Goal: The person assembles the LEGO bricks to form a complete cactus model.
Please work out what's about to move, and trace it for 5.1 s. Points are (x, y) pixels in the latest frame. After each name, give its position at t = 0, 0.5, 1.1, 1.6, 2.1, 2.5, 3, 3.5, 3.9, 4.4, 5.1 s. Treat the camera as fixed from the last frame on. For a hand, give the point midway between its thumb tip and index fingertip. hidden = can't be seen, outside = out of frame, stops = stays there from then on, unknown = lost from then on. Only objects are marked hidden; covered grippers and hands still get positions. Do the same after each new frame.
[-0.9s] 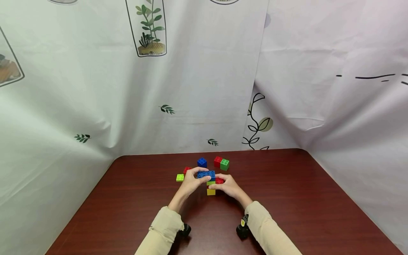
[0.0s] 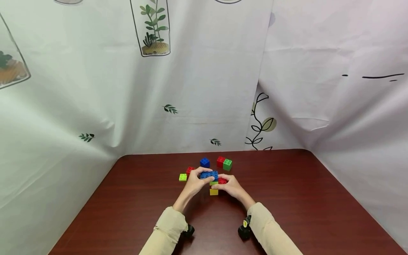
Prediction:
left hand: (210, 176) (209, 176) (210, 176) (210, 175) (210, 176) (209, 176) (206, 177) (203, 177) (201, 178) (186, 170) (185, 173)

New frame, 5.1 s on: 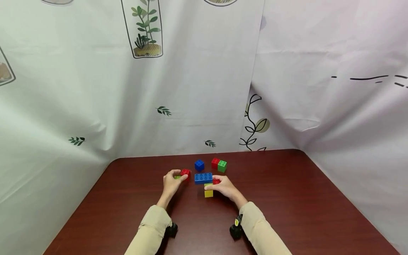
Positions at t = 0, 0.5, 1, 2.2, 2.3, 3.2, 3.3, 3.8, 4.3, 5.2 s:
red square brick: (186, 174) (185, 174) (187, 174) (187, 168) (186, 168) (187, 172) (187, 172) (190, 171) (193, 173) (195, 171)
left hand: (180, 175) (182, 175) (183, 174) (183, 168) (182, 168) (183, 170) (184, 170) (187, 170) (191, 172) (194, 173)

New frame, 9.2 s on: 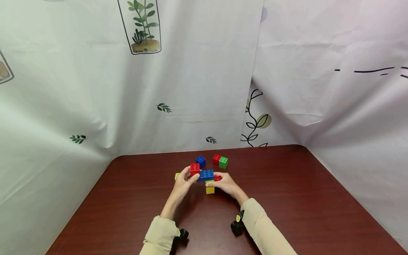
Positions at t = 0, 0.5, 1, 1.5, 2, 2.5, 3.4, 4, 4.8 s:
yellow, red and lime brick assembly: (212, 185) (212, 185) (212, 185) (205, 187) (197, 188) (194, 189) (178, 191) (170, 193) (170, 193)
long blue brick: (205, 175) (206, 175) (205, 175) (199, 177) (191, 178) (188, 179) (171, 182) (162, 183) (162, 183)
red square brick: (195, 169) (195, 170) (195, 171) (188, 172) (180, 173) (177, 173) (159, 175) (150, 178) (150, 178)
left hand: (195, 172) (195, 172) (197, 174) (190, 175) (181, 176) (178, 177) (159, 179) (150, 180) (150, 182)
right hand: (204, 182) (204, 183) (204, 182) (197, 184) (189, 185) (187, 185) (190, 180) (177, 178) (176, 180)

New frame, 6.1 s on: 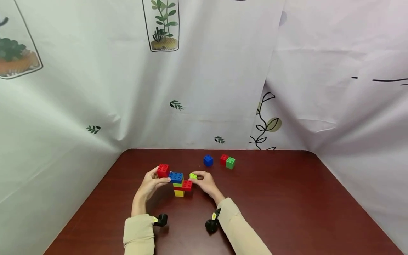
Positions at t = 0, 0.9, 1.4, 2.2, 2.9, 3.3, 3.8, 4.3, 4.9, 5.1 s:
yellow, red and lime brick assembly: (180, 187) (196, 184) (200, 183) stops
long blue brick: (175, 178) (190, 175) (194, 174) stops
red square brick: (163, 171) (180, 168) (184, 168) stops
flat lime green brick: (193, 176) (215, 172) (216, 173) (213, 174) stops
left hand: (163, 175) (180, 172) (185, 170) stops
right hand: (187, 179) (208, 172) (209, 172) (212, 173) (207, 176) stops

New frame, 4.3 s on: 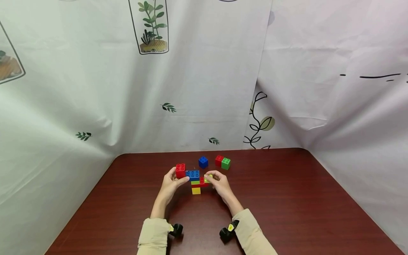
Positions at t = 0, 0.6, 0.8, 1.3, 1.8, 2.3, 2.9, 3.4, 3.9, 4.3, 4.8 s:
right hand: (202, 178) (202, 177) (202, 177) (202, 178) (202, 178) (204, 177) (223, 163) stops

